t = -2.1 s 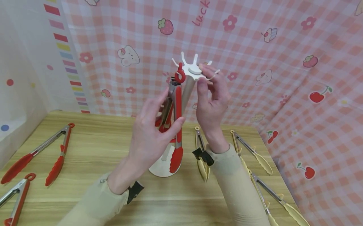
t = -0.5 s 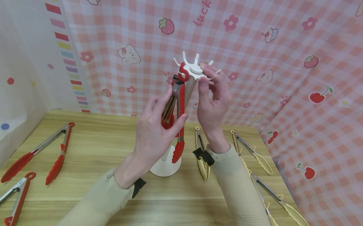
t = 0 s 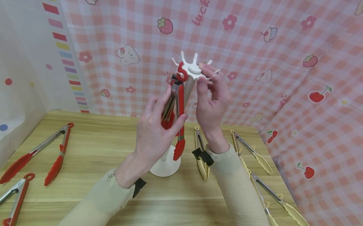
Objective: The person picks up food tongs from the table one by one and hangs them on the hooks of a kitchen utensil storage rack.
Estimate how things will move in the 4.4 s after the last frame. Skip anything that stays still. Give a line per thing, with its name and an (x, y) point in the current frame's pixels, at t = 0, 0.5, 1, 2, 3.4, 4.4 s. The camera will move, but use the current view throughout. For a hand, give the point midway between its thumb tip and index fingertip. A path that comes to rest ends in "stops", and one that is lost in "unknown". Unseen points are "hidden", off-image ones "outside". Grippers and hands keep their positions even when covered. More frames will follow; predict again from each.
left hand: (178, 102) (179, 101) (179, 101) (177, 104) (165, 108) (100, 107)
right hand: (198, 74) (197, 74) (198, 74) (197, 74) (211, 71) (207, 68)

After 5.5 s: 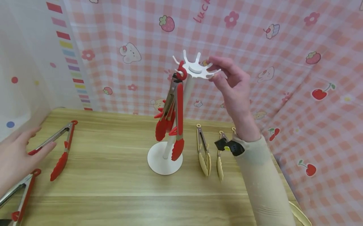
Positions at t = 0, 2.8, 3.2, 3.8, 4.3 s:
red silicone-tipped steel tongs: (20, 196) hidden (25, 181) (50, 168) (84, 154)

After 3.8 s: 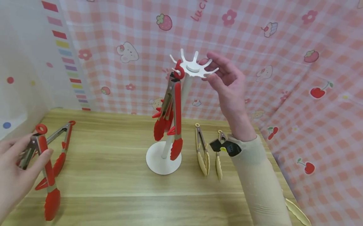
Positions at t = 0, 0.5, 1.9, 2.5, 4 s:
red silicone-tipped steel tongs: (45, 169) (80, 155) (102, 139) (108, 139) (130, 148)
white rotating utensil rack: (183, 104) (183, 104) (176, 109) stops
left hand: (51, 143) (84, 134) (104, 117) (111, 116) (135, 121)
right hand: (205, 66) (205, 66) (198, 69) (200, 67) (194, 74)

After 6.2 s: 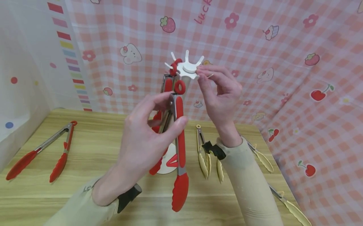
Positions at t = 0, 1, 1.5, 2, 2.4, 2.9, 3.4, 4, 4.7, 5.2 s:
red silicone-tipped steel tongs: (178, 143) (179, 130) (180, 128) (180, 126) (181, 125) (181, 122) (181, 120) (181, 117) stops
left hand: (180, 107) (179, 96) stops

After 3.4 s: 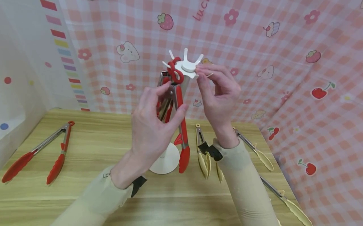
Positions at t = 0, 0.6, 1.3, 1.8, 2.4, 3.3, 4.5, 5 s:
red silicone-tipped steel tongs: (180, 121) (180, 117) (180, 115) (180, 115) (181, 116) (178, 113) (173, 111) (173, 111)
white rotating utensil rack: (185, 90) (185, 89) (185, 89) (184, 89) (184, 90) (183, 89) (175, 113) (175, 113)
left hand: (178, 96) (178, 96) (177, 96) (178, 96) (179, 97) (175, 101) (149, 102) (130, 105)
right hand: (197, 74) (197, 75) (197, 74) (197, 75) (197, 74) (196, 74) (204, 66) (202, 65)

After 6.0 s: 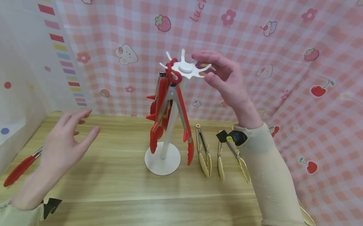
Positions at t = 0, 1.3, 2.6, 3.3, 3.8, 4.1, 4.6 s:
left hand: (99, 120) (78, 133) (66, 137) (65, 142) (64, 146) stops
right hand: (198, 69) (194, 72) (190, 77) (185, 78) (187, 80) (186, 80) (184, 80)

